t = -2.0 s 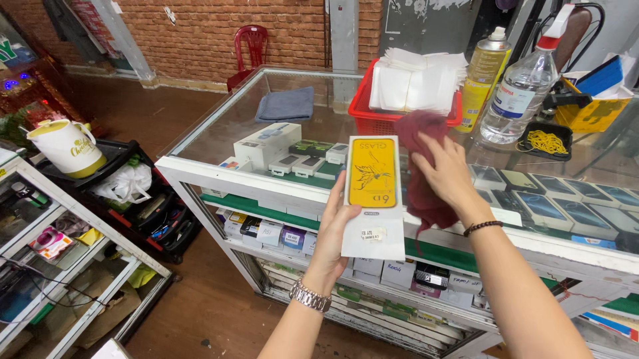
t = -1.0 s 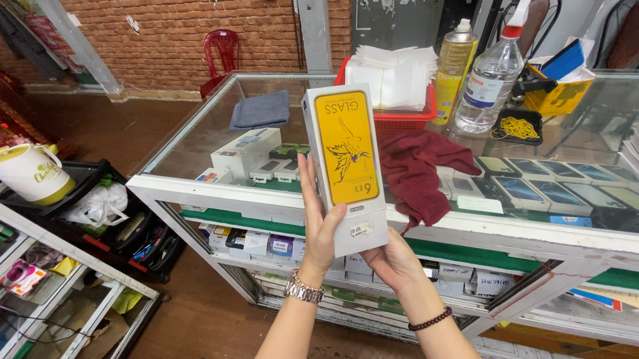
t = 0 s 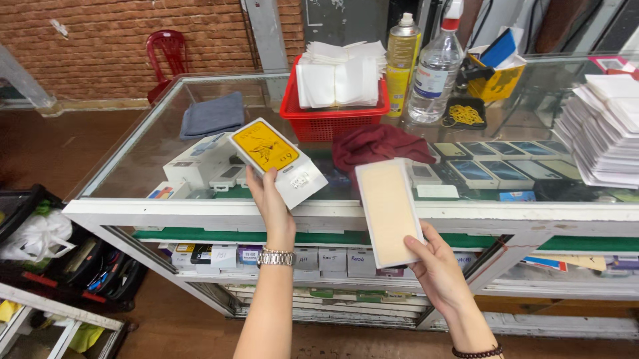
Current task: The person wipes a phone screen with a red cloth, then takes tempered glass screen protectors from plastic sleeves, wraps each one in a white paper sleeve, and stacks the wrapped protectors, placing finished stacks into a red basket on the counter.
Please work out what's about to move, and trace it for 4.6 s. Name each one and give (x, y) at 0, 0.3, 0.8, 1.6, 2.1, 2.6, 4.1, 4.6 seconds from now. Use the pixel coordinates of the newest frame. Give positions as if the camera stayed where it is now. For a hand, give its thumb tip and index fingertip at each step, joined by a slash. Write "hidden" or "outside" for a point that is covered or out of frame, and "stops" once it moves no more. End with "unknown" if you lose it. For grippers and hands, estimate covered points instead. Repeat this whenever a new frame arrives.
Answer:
white and yellow screen protector box: (274, 158) (296, 164) (295, 165) (295, 165) (295, 165) (295, 165) (287, 162) (299, 160)
yellow 6D screen protector: (389, 212) (401, 208) (378, 213) (423, 165) (413, 161) (379, 199) (343, 192) (330, 178)
translucent white sleeve: (389, 212) (401, 208) (378, 213) (392, 254) (382, 249) (376, 240) (343, 192) (330, 178)
left hand: (272, 172)/(251, 164) (285, 171)/(257, 161) (376, 190)/(382, 191) (399, 231)/(401, 234) (388, 229)/(390, 231) (375, 214)/(380, 216) (304, 171)/(302, 170) (320, 172)/(317, 176)
right hand: (411, 239)/(405, 224) (420, 237)/(413, 220) (389, 244)/(380, 231) (456, 129)/(452, 131) (444, 126)/(439, 120) (394, 158)/(376, 153) (368, 197)/(378, 190) (330, 185)/(327, 181)

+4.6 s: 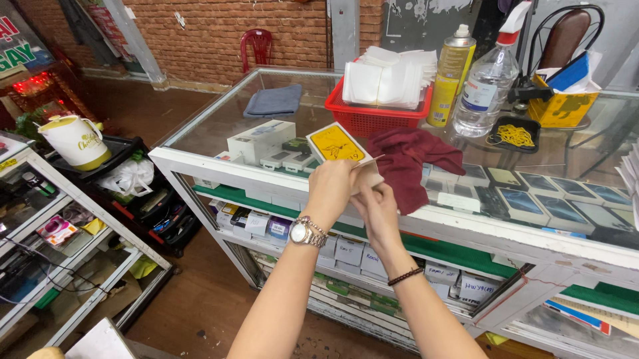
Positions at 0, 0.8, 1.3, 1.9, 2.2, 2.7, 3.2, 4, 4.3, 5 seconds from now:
dark red cloth: (411, 162) (411, 162) (411, 162) (411, 162) (411, 162) (411, 162) (411, 162) (349, 176) (348, 167) (353, 163)
white and yellow screen protector box: (339, 152) (324, 167) (212, 208) (210, 230) (219, 223) (223, 216) hidden hidden hidden hidden
bundle of white paper sleeves: (381, 85) (381, 85) (381, 85) (381, 85) (381, 85) (381, 85) (381, 85) (381, 85) (386, 88) (479, 122)
yellow rubber band: hidden hidden hidden hidden hidden hidden hidden (385, 92) (384, 92) (480, 125)
left hand: (358, 167)/(355, 171) (317, 197)/(303, 175) (209, 246)/(197, 228) (198, 249)/(194, 252) (224, 232)/(206, 240) (232, 212)/(221, 219) (225, 211)/(198, 208) (375, 136)/(366, 129) (384, 169)/(381, 149) (394, 96)/(405, 97)
right hand: (365, 183)/(364, 180) (339, 192)/(344, 172) (233, 224)/(244, 212) (216, 242)/(235, 234) (225, 230)/(242, 223) (248, 232)/(248, 235) (256, 225)/(253, 223) (371, 162)/(368, 157) (401, 97)/(435, 87) (516, 100)/(506, 95)

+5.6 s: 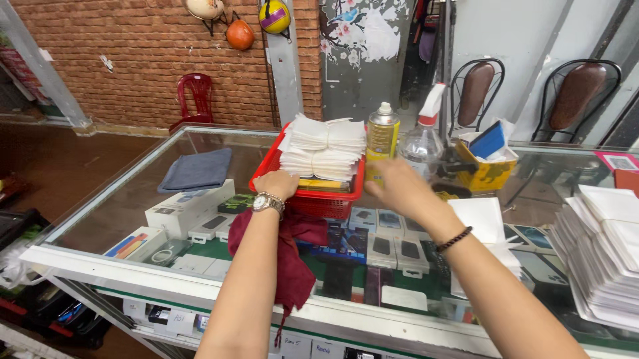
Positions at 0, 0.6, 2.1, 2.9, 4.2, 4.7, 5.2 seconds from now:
bundle of white paper sleeves: (481, 244) (481, 244) (468, 244) (446, 275) (394, 229) (408, 230) (408, 230)
stack of yellow screen protectors: (319, 183) (314, 165) (500, 247) (531, 270) stops
white paper sleeve: hidden hidden hidden hidden (399, 217) (496, 254) (472, 254)
yellow rubber band: (484, 243) (484, 243) (447, 238) (443, 229) hidden hidden hidden
left hand: (302, 169)/(286, 178) (313, 142)/(311, 154) (457, 250)/(424, 240) (416, 270)/(412, 262) (373, 214)/(352, 204) (455, 214)/(450, 213) (436, 219)/(435, 225)
right hand: (371, 187)/(372, 168) (330, 185)/(327, 163) (480, 257)/(505, 247) (472, 213)/(468, 220) (395, 223)/(400, 229) (476, 243)/(474, 242) (482, 260)/(517, 243)

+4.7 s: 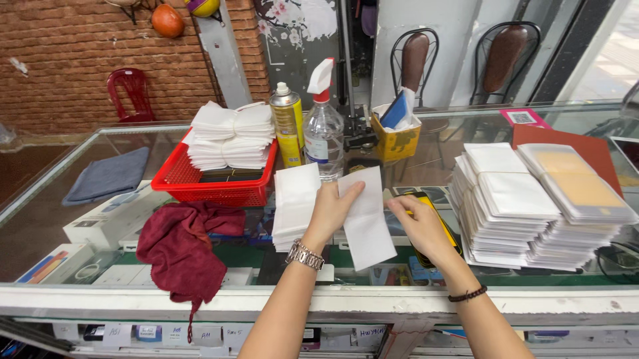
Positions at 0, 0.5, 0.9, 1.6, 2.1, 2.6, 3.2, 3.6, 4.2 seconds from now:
stack of yellow screen protectors: (431, 221) (431, 221) (418, 214) (365, 220) (357, 217) (348, 212) (392, 208) (412, 219) (421, 241)
white paper sleeve: (366, 218) (364, 220) (359, 249) (375, 260) (375, 260) (375, 260) (375, 260) (382, 251) (376, 241)
yellow 9D screen protector: hidden hidden hidden hidden hidden hidden hidden (415, 206) (387, 190)
yellow rubber band: hidden hidden hidden (357, 213) (376, 247) (368, 170) hidden hidden hidden
left hand: (363, 184)/(362, 183) (355, 191)/(357, 197) (364, 217)/(351, 182) (353, 192)/(371, 193) (342, 193)/(363, 195) (339, 191)/(364, 193) (362, 192)/(345, 175) (366, 220)/(361, 212) (354, 183)/(351, 173)
right hand: (391, 208)/(391, 207) (403, 223)/(434, 203) (405, 222)/(426, 192) (361, 214)/(366, 208) (377, 260)/(384, 256) (364, 171)/(368, 168) (399, 202)/(402, 195) (414, 207)/(432, 198) (390, 193)/(387, 186)

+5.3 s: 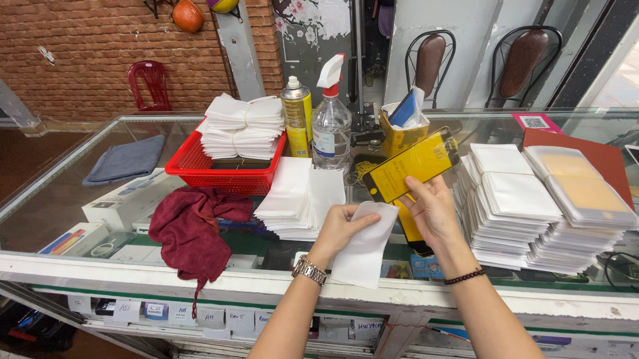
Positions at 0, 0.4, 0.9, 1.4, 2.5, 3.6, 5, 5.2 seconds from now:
white paper sleeve: (363, 244) (362, 245) (374, 210) (374, 235) stops
yellow 9D screen protector: (411, 167) (392, 182) (373, 210) (360, 215) (360, 215) (360, 215) hidden hidden
white paper sleeve: (327, 195) (327, 195) (327, 195) (328, 201) (365, 238) (376, 251) (361, 217) (361, 232)
yellow 9D screen protector: hidden hidden hidden (414, 212) (423, 170) (402, 191) (361, 216) (362, 229)
left hand: (377, 217)/(378, 217) (374, 214)/(377, 219) (353, 179)/(343, 182) (326, 176)/(317, 171) (367, 200)/(371, 202) (382, 214)/(386, 224) (325, 175)/(312, 163) (309, 183)/(291, 170)
right hand: (411, 180)/(414, 162) (397, 193)/(395, 173) (385, 200)/(400, 170) (407, 214)/(439, 209) (437, 173)/(444, 157) (408, 183)/(408, 175) (362, 203)/(373, 183) (370, 212)/(381, 188)

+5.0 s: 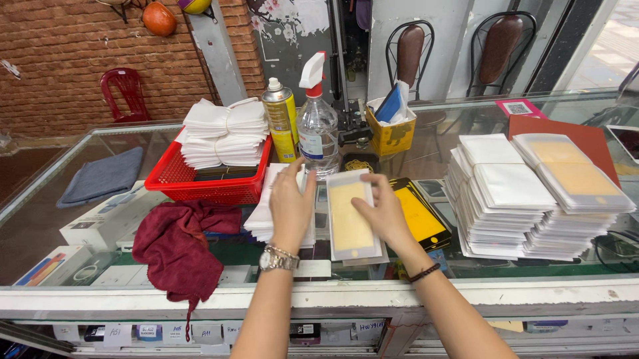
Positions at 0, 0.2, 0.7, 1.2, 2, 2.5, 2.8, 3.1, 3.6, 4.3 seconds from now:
white paper sleeve: (352, 215) (354, 230) stops
yellow 9D screen protector: (352, 217) (354, 231) (353, 238) stops
white paper sleeve: hidden hidden (279, 196) (274, 197) (328, 201) (362, 244) (332, 198) (375, 259) (362, 267) (359, 262)
yellow 9D screen protector: hidden hidden (409, 204) (417, 196) (368, 209) (426, 156) (398, 219) (403, 231) (429, 164) (401, 170)
left hand: (313, 176)/(298, 165) (297, 184)/(277, 173) (302, 200)/(274, 173) (288, 198)/(264, 186) (318, 167)/(310, 160) (373, 209)/(375, 212) (297, 180)/(306, 174) (304, 181)/(357, 199) (373, 228)/(376, 228) (364, 223)/(369, 219)
right hand: (353, 202)/(362, 180) (361, 209)/(371, 184) (399, 204)/(419, 184) (407, 186)/(420, 172) (363, 190)/(360, 175) (442, 150)/(459, 126) (394, 199)/(391, 181) (387, 216)/(378, 203) (445, 153)/(461, 132) (413, 161)/(421, 140)

